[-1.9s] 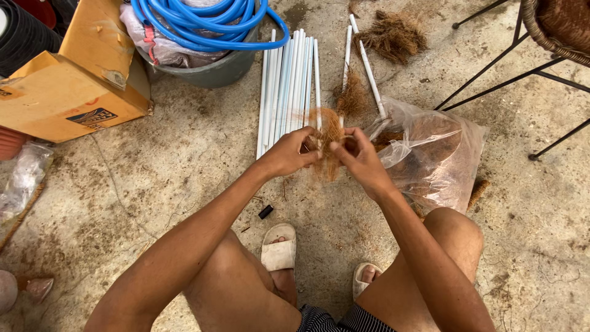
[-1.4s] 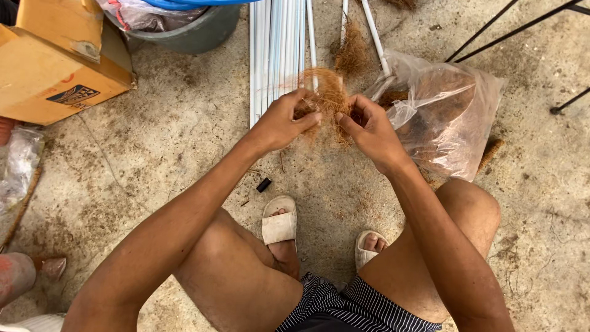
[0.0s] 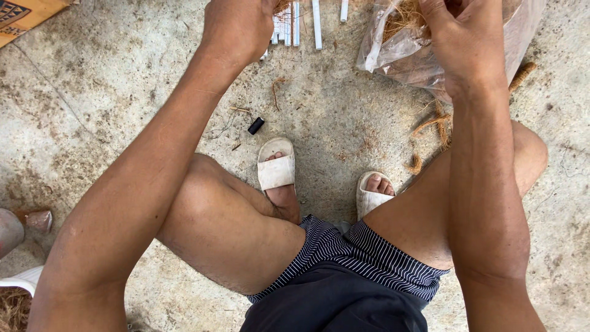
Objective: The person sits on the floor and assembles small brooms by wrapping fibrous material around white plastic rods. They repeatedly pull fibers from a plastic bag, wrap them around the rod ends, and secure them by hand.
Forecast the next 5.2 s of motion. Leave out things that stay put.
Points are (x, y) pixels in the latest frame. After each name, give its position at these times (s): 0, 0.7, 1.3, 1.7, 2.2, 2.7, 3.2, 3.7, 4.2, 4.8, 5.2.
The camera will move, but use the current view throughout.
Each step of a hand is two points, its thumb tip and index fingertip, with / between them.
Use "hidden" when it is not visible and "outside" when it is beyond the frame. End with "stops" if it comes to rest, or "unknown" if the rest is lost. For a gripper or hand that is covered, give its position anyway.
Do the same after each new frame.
clump of brown coconut fiber: (281, 6) outside outside outside outside (369, 50) (375, 7) outside (348, 32) (373, 29) (378, 28)
small tuft of brown fiber: hidden (342, 103) (319, 89) stops
left hand: outside/(273, 1) outside outside outside (325, 1)/outside (375, 65)/(375, 40) (361, 17)/(363, 27) outside (344, 15)/(351, 25) (369, 37)/(369, 18) (360, 63)/outside
right hand: outside (364, 95)/(368, 83) (347, 78)/(343, 95) (361, 86)/(369, 106) (369, 39)/(359, 62) (352, 79)/(354, 80) (405, 14)/outside outside (372, 27)/(367, 14) (368, 39)/(371, 20) (364, 55)/(372, 4)

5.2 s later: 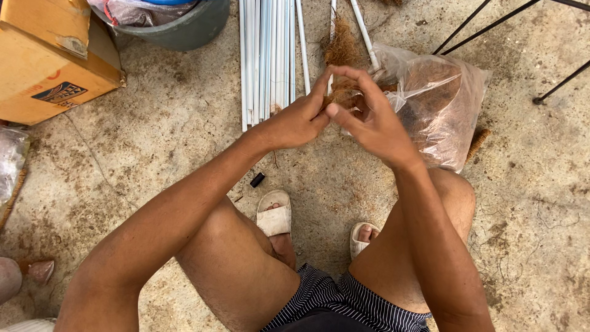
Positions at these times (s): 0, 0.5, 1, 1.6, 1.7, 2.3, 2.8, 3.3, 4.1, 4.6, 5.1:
clump of brown coconut fiber: (343, 92) (348, 76) (365, 75) (339, 90) (338, 88) (325, 88) (331, 76) (324, 70) (319, 65) (328, 66) (336, 75)
left hand: (335, 116)/(327, 66) (318, 87)/(326, 76) (297, 64)/(304, 30) (327, 72)/(334, 90) (330, 76)/(333, 75) (316, 59)/(342, 74) (338, 75)/(338, 79) (336, 75)/(335, 66) (330, 68)/(325, 58) (339, 73)/(329, 55) (351, 90)/(334, 57)
right hand: (332, 109)/(335, 77) (360, 86)/(360, 77) (372, 81)/(372, 76) (346, 83)/(351, 78) (354, 77)/(360, 73) (338, 100)/(345, 91) (354, 91)/(354, 92) (343, 98)/(347, 94) (342, 97)/(345, 98) (347, 91)/(346, 92) (355, 92)/(357, 94)

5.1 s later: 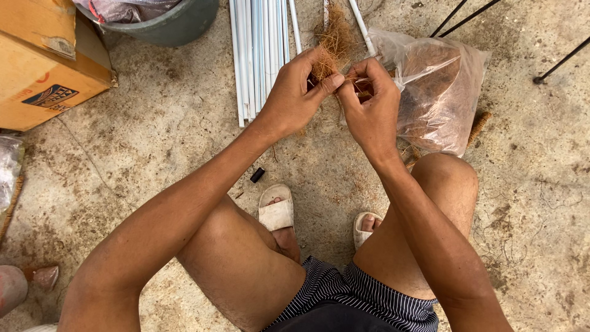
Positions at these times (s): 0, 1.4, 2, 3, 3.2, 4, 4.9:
clump of brown coconut fiber: (325, 66) (324, 71) (320, 68) (317, 70) (317, 67) (317, 64) (301, 55)
left hand: (341, 81)/(323, 48) (335, 77)/(332, 77) (328, 66)/(326, 76) (326, 68)/(321, 70) (324, 65)/(316, 58) (325, 60)/(325, 56) (311, 52)/(310, 56)
right hand: (346, 83)/(348, 85) (353, 84)/(351, 85) (345, 78)/(334, 80) (347, 77)/(332, 76) (349, 78)/(332, 76) (354, 78)/(340, 77) (369, 70)/(375, 33)

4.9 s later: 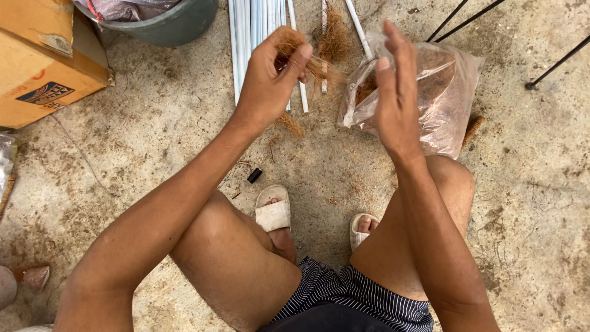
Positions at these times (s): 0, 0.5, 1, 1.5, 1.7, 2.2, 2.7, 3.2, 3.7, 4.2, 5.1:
clump of brown coconut fiber: (302, 53) (314, 62) (305, 54) (301, 49) (294, 46) (201, 15) (221, 33) (327, 67) (313, 75) (326, 91) (309, 86)
left hand: (312, 51)/(312, 54) (315, 54)/(314, 57) (301, 41)/(301, 43) (295, 35)/(298, 37) (287, 31)/(292, 33) (191, 1)/outside (228, 23)/(229, 31) (329, 79)/(336, 69) (322, 75)/(325, 72) (331, 96)/(326, 74) (317, 91)/(308, 84)
right hand: (370, 70)/(378, 32) (339, 95)/(332, 112) (352, 83)/(349, 107) (361, 73)/(359, 102) (362, 72)/(363, 101) (395, 62)/(390, 92) (481, 34)/(459, 63) (331, 85)/(331, 98) (343, 86)/(342, 96) (338, 83)/(338, 80) (463, 32)/(458, 29)

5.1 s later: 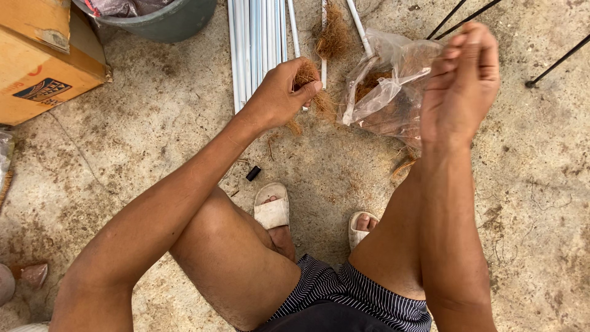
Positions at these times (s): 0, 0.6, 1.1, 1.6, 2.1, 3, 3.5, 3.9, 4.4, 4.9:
clump of brown coconut fiber: (312, 85) (323, 72) (336, 56) (340, 57) (334, 71) hidden hidden (327, 29) hidden hidden
left hand: (319, 89)/(311, 83) (335, 88)/(335, 71) (342, 72)/(340, 55) (345, 71)/(362, 60) (315, 53)/(338, 34) (291, 33)/(321, 16) (280, 25)/(330, 1) (332, 57)/(345, 50) (345, 80)/(352, 44) (313, 41)/(341, 16)
right hand: (468, 34)/(463, 31) (341, 79)/(336, 74) (336, 85)/(327, 86) (371, 50)/(358, 15) (353, 63)/(348, 19) (335, 85)/(322, 50) (310, 86)/(322, 26) (352, 65)/(363, 19) (360, 46)/(342, 27) (324, 82)/(327, 36)

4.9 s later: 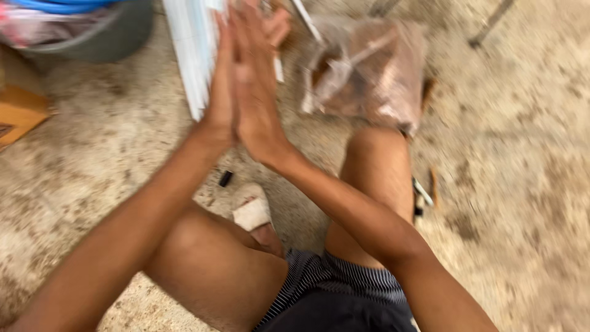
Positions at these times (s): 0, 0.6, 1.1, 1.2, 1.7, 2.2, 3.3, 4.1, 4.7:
clump of brown coconut fiber: hidden (250, 29) hidden hidden hidden hidden hidden (296, 80) hidden
left hand: (228, 30)/(262, 2) (238, 48)/(251, 48) (222, 66)/(232, 60) (225, 63)/(234, 57) (256, 55)/(261, 44) (276, 50)/(280, 34) (281, 81)/(287, 105) (288, 75)/(286, 100) (263, 103)/(262, 100)
right hand: (258, 69)/(253, 24) (241, 41)/(237, 37) (199, 61)/(246, 31) (203, 34)/(252, 13) (214, 87)/(232, 49) (266, 12)/(260, 14) (294, 86)/(296, 81) (303, 81)/(301, 82) (343, 71)/(338, 89)

